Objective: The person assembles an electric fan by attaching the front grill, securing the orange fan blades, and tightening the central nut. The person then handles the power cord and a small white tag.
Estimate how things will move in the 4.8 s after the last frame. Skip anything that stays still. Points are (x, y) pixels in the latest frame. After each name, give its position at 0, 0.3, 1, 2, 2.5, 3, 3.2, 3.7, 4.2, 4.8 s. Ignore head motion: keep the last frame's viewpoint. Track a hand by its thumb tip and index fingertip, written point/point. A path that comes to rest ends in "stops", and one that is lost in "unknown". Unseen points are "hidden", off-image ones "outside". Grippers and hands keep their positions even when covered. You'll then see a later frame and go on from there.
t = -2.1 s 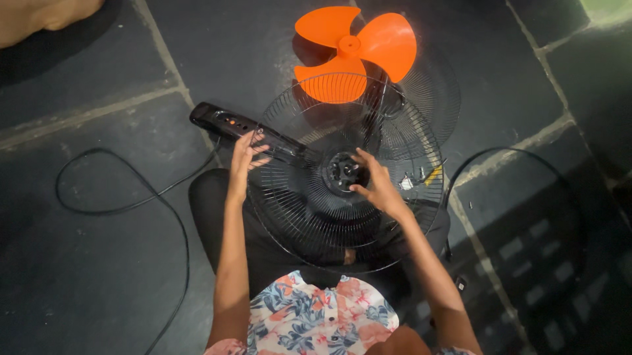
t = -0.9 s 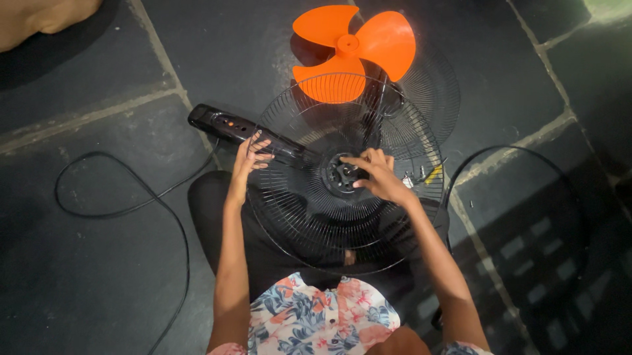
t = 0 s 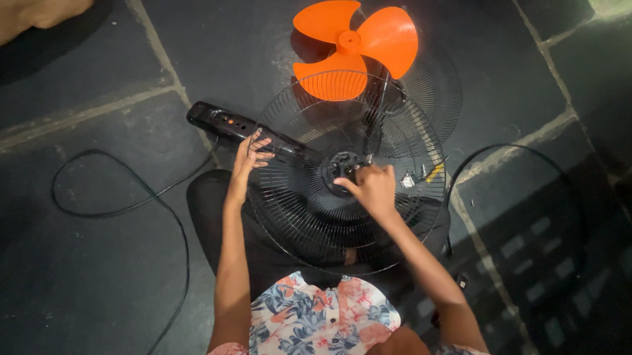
left hand: (252, 150)/(257, 131) (253, 150)/(258, 131) (252, 151)/(257, 132) (253, 151)/(257, 133) (252, 151)/(258, 132) (252, 152)/(256, 133) (253, 151)/(257, 133) (251, 151)/(256, 133) (253, 156)/(256, 135) (249, 187)/(245, 163)
right hand: (338, 184)/(364, 186) (351, 192)/(350, 157) (347, 185)/(359, 158) (348, 186)/(358, 152) (342, 184)/(360, 163) (341, 190)/(357, 163) (347, 188)/(343, 158) (349, 192)/(343, 160) (345, 193)/(356, 162) (336, 187)/(360, 170)

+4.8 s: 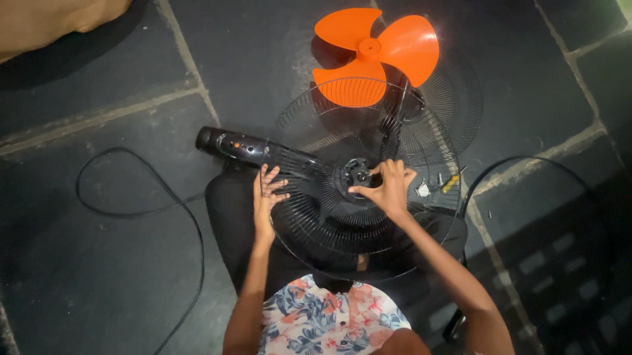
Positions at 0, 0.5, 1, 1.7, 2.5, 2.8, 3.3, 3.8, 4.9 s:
black fan body with wire grill: (351, 177) (352, 176) (347, 174) (345, 176) (344, 172) (342, 175) (343, 174) stops
black grill lock ring: (358, 177) (359, 174) (357, 173) (353, 175) (349, 171) stops
left hand: (266, 187)/(263, 165) (269, 184)/(264, 163) (265, 158)/(269, 140) (257, 170)/(259, 145) (259, 170)/(259, 145) (259, 170)/(258, 145) (261, 175)/(255, 147) (260, 171)/(256, 145) (257, 170)/(256, 144)
right hand: (350, 192)/(375, 176) (347, 185)/(374, 173) (355, 194)/(354, 160) (351, 196)/(348, 166) (338, 179)/(358, 162) (343, 184)/(359, 161) (338, 178)/(359, 162) (337, 174)/(358, 158) (349, 170)/(361, 154)

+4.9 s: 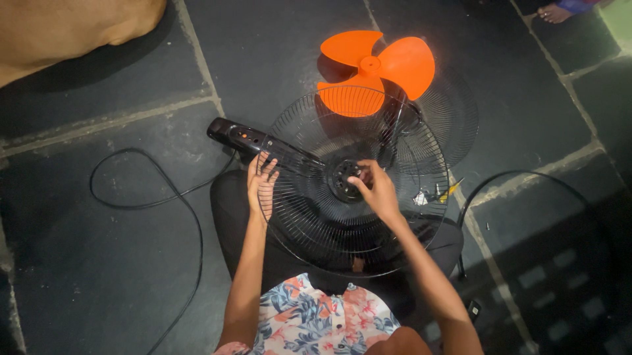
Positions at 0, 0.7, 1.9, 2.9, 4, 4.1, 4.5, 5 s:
black fan body with wire grill: (342, 180) (346, 181) (350, 192) (350, 193) (349, 201) (355, 198) stops
black grill lock ring: (349, 179) (351, 180) (356, 193) (355, 191) hidden hidden hidden hidden
orange three-blade fan propeller: (369, 66) (369, 66) (369, 66) (379, 68) (379, 167) (377, 183) (376, 180) (382, 181)
left hand: (262, 177)/(262, 154) (263, 178)/(261, 155) (262, 186)/(264, 162) (267, 185)/(270, 162) (248, 182)/(243, 162) (236, 190)/(242, 167) (284, 192)/(281, 170) (295, 190)/(289, 164)
right hand: (350, 180)/(362, 166) (395, 175)/(407, 162) (453, 130)/(446, 130) (390, 102)/(391, 106) (437, 204)/(428, 198) (433, 219)/(423, 213) (434, 209)/(422, 206) (428, 210)/(423, 206)

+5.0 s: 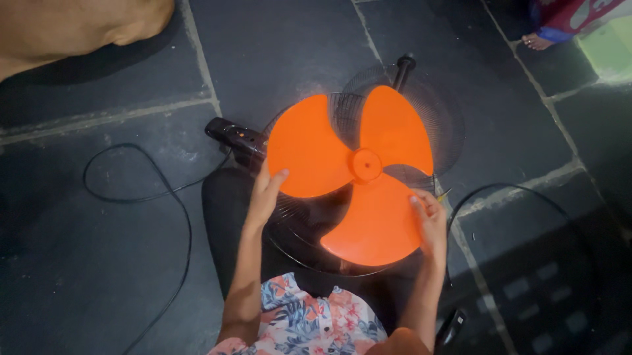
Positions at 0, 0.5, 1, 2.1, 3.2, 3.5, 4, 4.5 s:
black fan body with wire grill: (342, 185) (342, 185) (342, 185) (342, 185) (358, 200) (360, 196) stops
orange three-blade fan propeller: (366, 165) (359, 172) (358, 174) (359, 175) (383, 188) (382, 185) (375, 183) (374, 184)
left hand: (285, 172)/(281, 148) (280, 180)/(278, 161) (278, 181)/(276, 165) (304, 186)/(292, 164) (368, 205)/(374, 184) (369, 203)/(377, 186) (364, 204)/(368, 181) (363, 203)/(369, 179)
right hand: (413, 199)/(408, 196) (403, 203)/(399, 198) (402, 205)/(398, 200) (437, 205)/(430, 199) (447, 178)/(442, 176) (423, 165)/(422, 163) (451, 204)/(428, 197) (424, 163)/(433, 155)

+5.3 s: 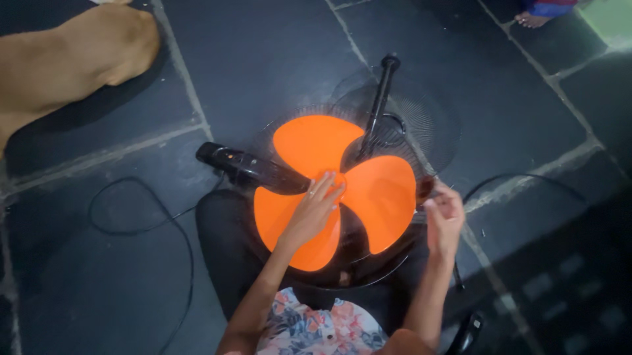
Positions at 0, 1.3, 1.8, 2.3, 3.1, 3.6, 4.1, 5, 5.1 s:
black blade cap nut: (427, 187) (334, 180) (328, 174) (324, 176) (329, 171) (334, 171) (331, 170) (330, 178) (329, 177)
left hand: (336, 207)/(341, 185) (329, 185)/(322, 169) (330, 189)/(324, 167) (330, 185)/(323, 167) (322, 178)/(325, 162) stops
right hand: (428, 199)/(435, 185) (341, 190)/(330, 175) (322, 176)/(335, 171) (338, 184)/(325, 167) (327, 179)/(334, 166) (328, 174)/(343, 167) (342, 176)/(328, 162) (328, 181)/(323, 169) (327, 178)/(325, 166)

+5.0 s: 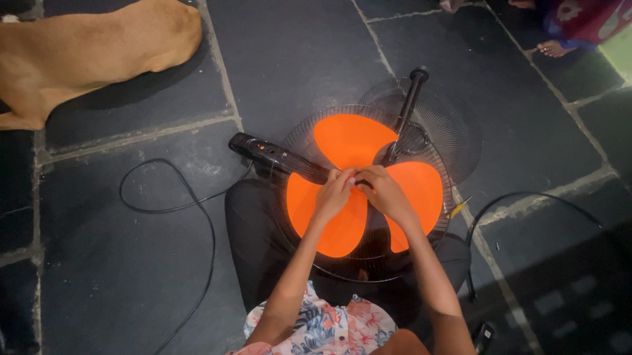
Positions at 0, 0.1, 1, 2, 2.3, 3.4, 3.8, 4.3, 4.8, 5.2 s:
left hand: (353, 180)/(355, 169) (354, 183)/(354, 169) (357, 183)/(356, 168) (357, 188)/(356, 168) (359, 192)/(357, 169) (363, 194)/(356, 168) (364, 195)/(355, 170) (360, 194)/(354, 169) (365, 196)/(355, 170) (356, 195)/(353, 171)
right hand: (361, 185)/(357, 173) (360, 182)/(359, 170) (374, 189)/(359, 180) (372, 186)/(360, 180) (362, 176)/(373, 170) (359, 184)/(365, 173) (361, 180)/(359, 176) (363, 185)/(358, 176) (358, 177)/(372, 174) (355, 191)/(354, 188)

